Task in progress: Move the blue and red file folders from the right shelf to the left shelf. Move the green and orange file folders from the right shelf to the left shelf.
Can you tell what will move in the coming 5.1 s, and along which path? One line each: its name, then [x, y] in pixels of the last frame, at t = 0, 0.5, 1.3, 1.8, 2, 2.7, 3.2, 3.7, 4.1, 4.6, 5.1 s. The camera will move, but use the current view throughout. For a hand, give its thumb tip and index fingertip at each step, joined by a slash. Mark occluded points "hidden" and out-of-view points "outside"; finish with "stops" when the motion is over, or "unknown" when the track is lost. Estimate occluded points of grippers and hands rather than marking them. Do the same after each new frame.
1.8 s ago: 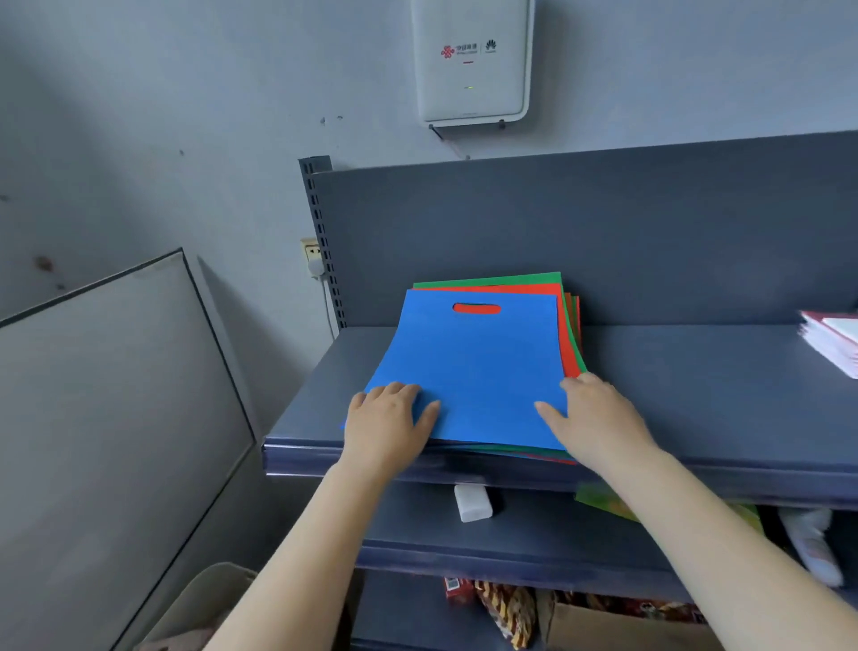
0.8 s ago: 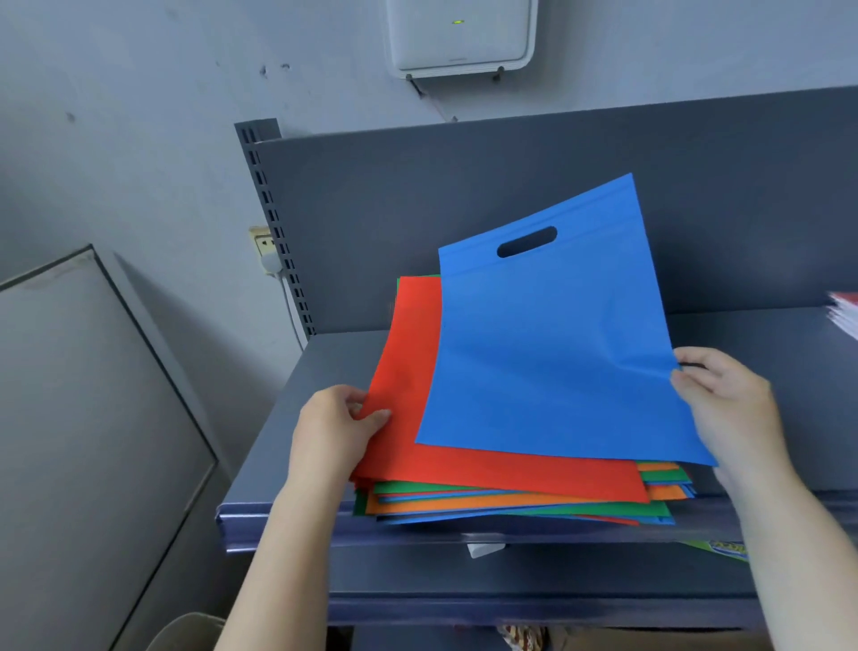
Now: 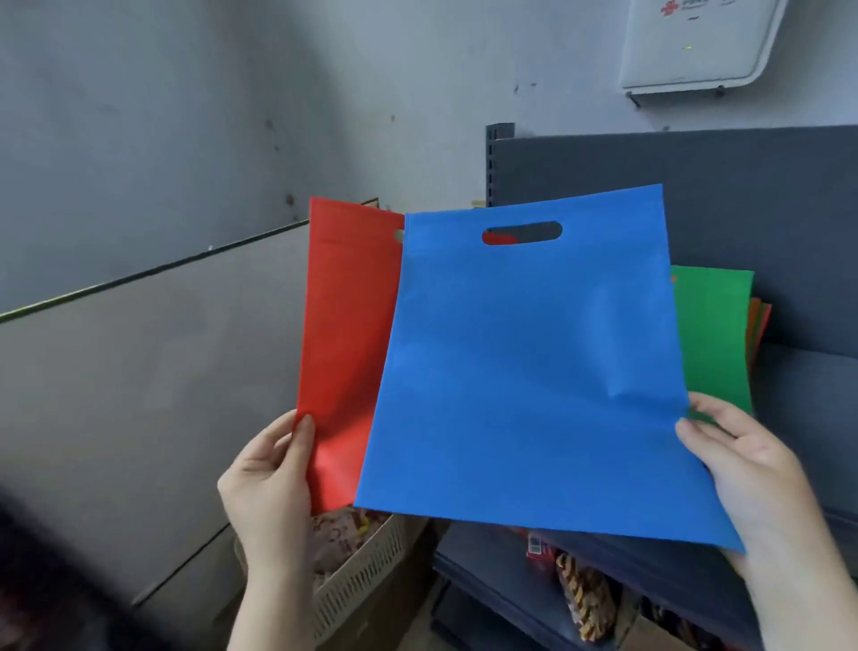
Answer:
blue bag-style folder: [534, 369] [154, 513] hidden hidden hidden hidden hidden hidden hidden hidden hidden
red bag-style folder: [349, 356] outside hidden hidden hidden hidden hidden hidden hidden hidden hidden
left hand: [304, 420]/[303, 409] outside unknown
right hand: [671, 423]/[665, 404] [308, 538]/[287, 527] unknown

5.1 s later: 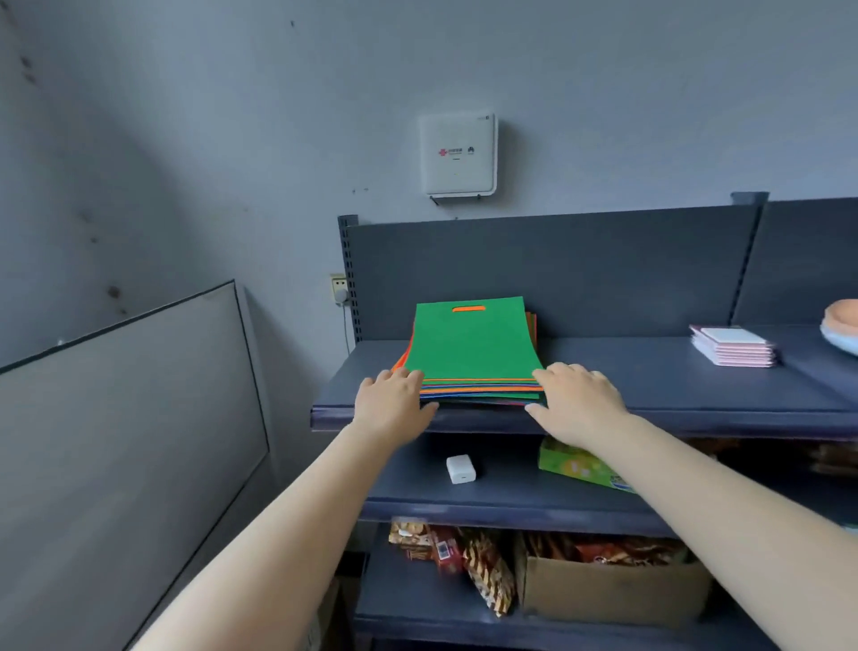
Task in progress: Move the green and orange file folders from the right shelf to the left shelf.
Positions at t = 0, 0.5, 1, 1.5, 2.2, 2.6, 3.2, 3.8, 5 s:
green bag-style folder: [472, 342] [472, 342] [504, 330] [513, 329] [444, 368] [247, 491] hidden hidden hidden
orange bag-style folder: hidden [491, 386] [491, 386] [425, 347] [324, 391] outside hidden hidden hidden
left hand: [435, 399]/[417, 380] [450, 372]/[438, 373] [448, 363]/[438, 361] [393, 355]/[387, 355] [304, 454]/[311, 447] outside unknown
right hand: [523, 398]/[535, 374] [519, 364]/[541, 376] [572, 343]/[571, 341] [583, 356]/[572, 337] [549, 415]/[541, 391] [419, 523]/[409, 497] unknown

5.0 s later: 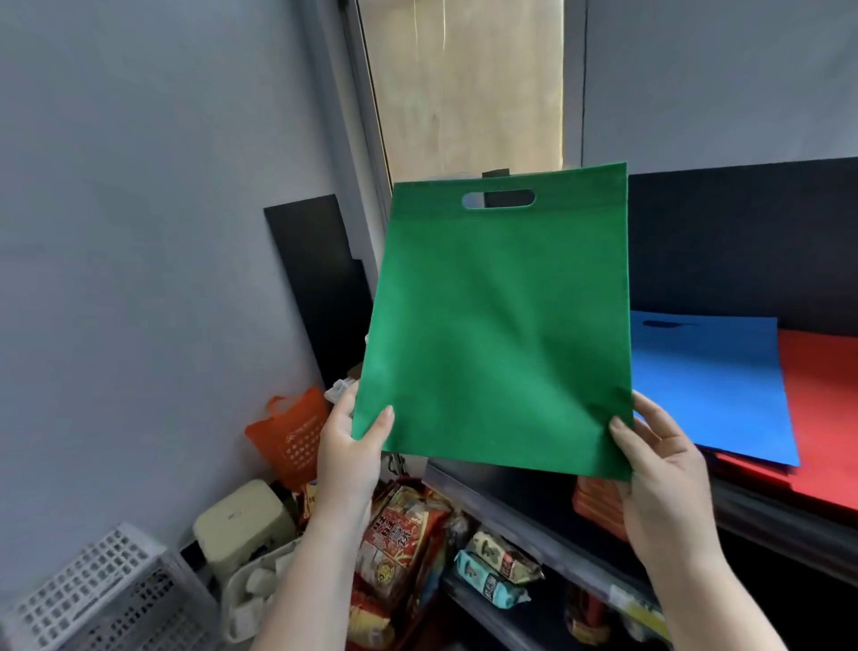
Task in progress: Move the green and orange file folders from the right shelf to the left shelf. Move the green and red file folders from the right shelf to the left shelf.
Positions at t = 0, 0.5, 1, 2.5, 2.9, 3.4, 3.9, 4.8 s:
green bag-style folder: [503, 322] [444, 268] [466, 287] [548, 325] stops
left hand: [391, 405]/[379, 374] [370, 326]/[365, 307] [408, 315]/[402, 300] outside unknown
right hand: [610, 421]/[611, 390] [511, 334]/[516, 313] [518, 331]/[532, 308] outside unknown

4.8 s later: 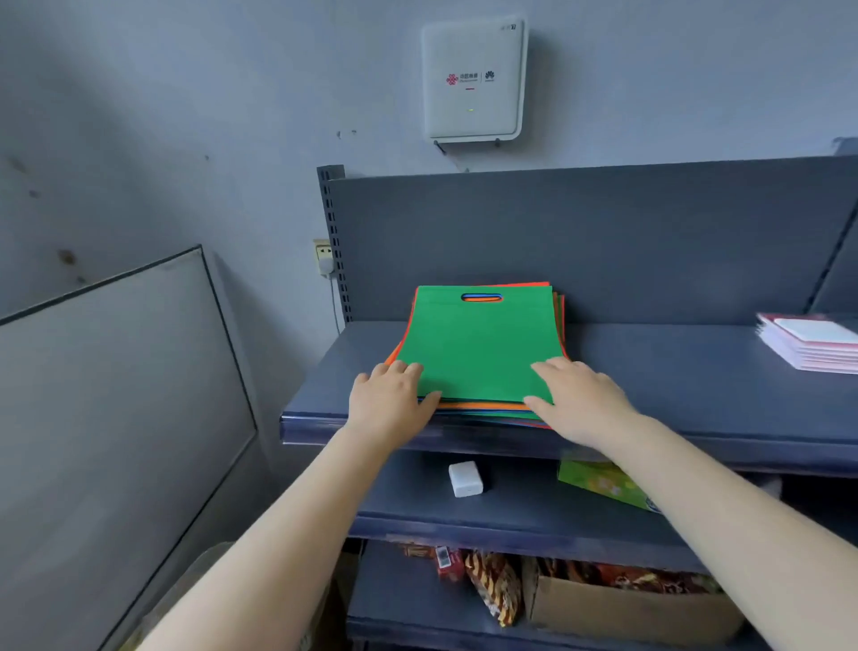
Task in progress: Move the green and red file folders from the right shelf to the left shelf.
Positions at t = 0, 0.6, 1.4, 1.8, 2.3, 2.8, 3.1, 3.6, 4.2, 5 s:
green bag-style folder: [480, 342] [512, 341] [520, 333] [474, 384] [178, 633] hidden hidden hidden hidden hidden
red bag-style folder: [516, 283] [516, 283] [395, 358] [298, 417] hidden hidden hidden hidden hidden hidden
left hand: [437, 388]/[416, 369] [467, 373]/[460, 359] [361, 374]/[356, 372] [260, 511]/[261, 510] unknown
right hand: [522, 393]/[532, 359] [591, 364]/[594, 364] [620, 375]/[609, 354] [601, 454]/[586, 430] outside unknown

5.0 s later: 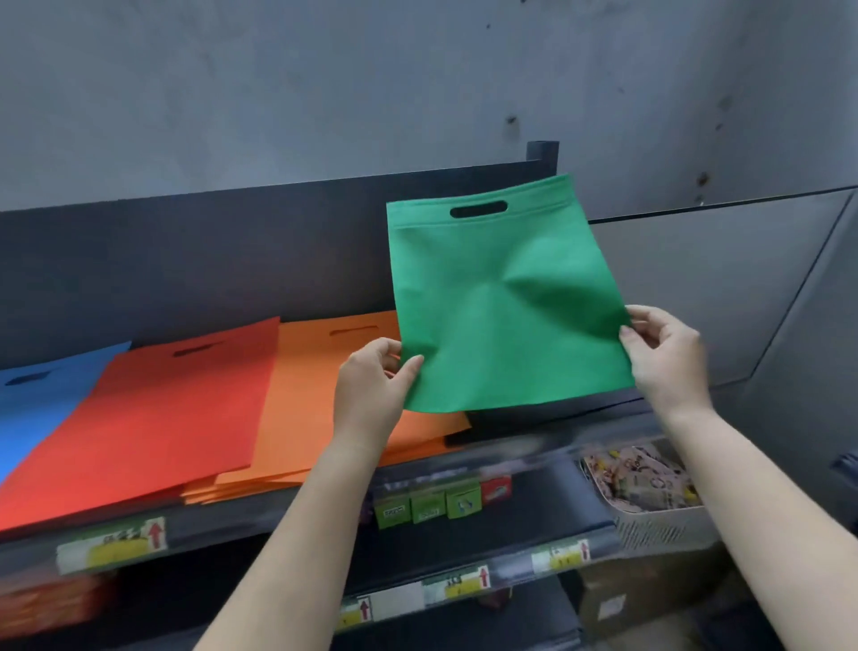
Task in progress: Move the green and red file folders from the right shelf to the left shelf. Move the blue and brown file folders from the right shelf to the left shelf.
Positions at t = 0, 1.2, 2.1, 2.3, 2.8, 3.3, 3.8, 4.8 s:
green bag-style folder: [507, 302] outside outside outside outside outside outside hidden
left hand: [419, 353]/[411, 353] outside outside outside outside outside [13, 367]/[49, 327] outside
right hand: [620, 327]/[610, 310] [136, 393]/[113, 388] outside outside outside outside [8, 411]/[64, 357] outside

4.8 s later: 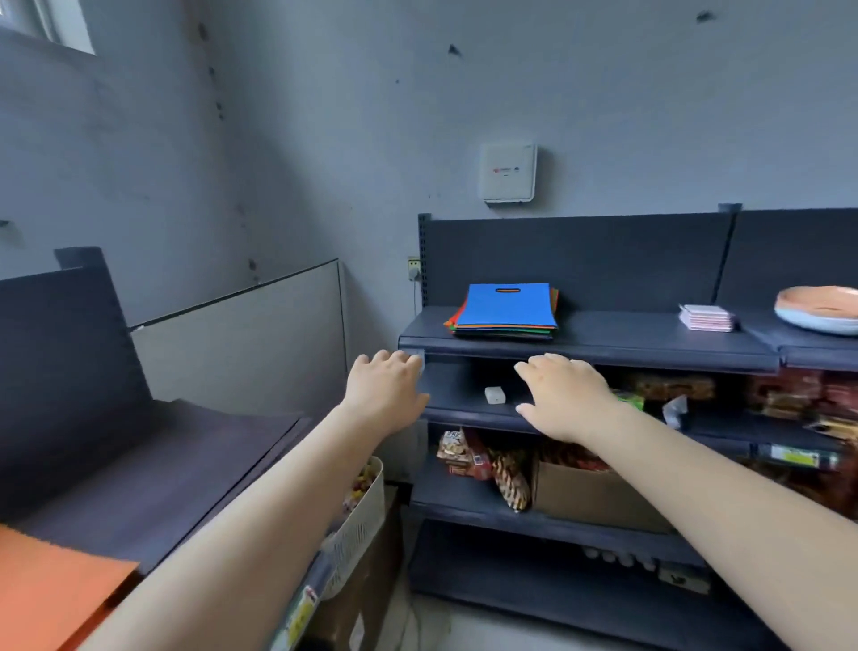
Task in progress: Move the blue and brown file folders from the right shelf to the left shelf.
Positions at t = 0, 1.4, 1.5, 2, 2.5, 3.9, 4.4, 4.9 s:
blue bag-style folder: [507, 306] [507, 306] [507, 306] [517, 303] [526, 299] [404, 322] [296, 357] [221, 396]
dark brown bag-style folder: hidden hidden hidden [475, 292] [472, 313] [354, 313] [229, 368] [122, 473]
left hand: [430, 388]/[417, 358] [487, 320]/[479, 317] [486, 321]/[480, 317] [485, 315]/[478, 314] [467, 320]/[455, 319] [341, 357]/[350, 347] [197, 443]/[205, 429] [73, 499]/[65, 509]
right hand: [512, 400]/[518, 367] [541, 320]/[552, 320] [543, 323]/[553, 328] [555, 320]/[563, 326] [573, 317]/[565, 310] [465, 335]/[460, 323] [382, 363]/[376, 348] [332, 392]/[324, 378]

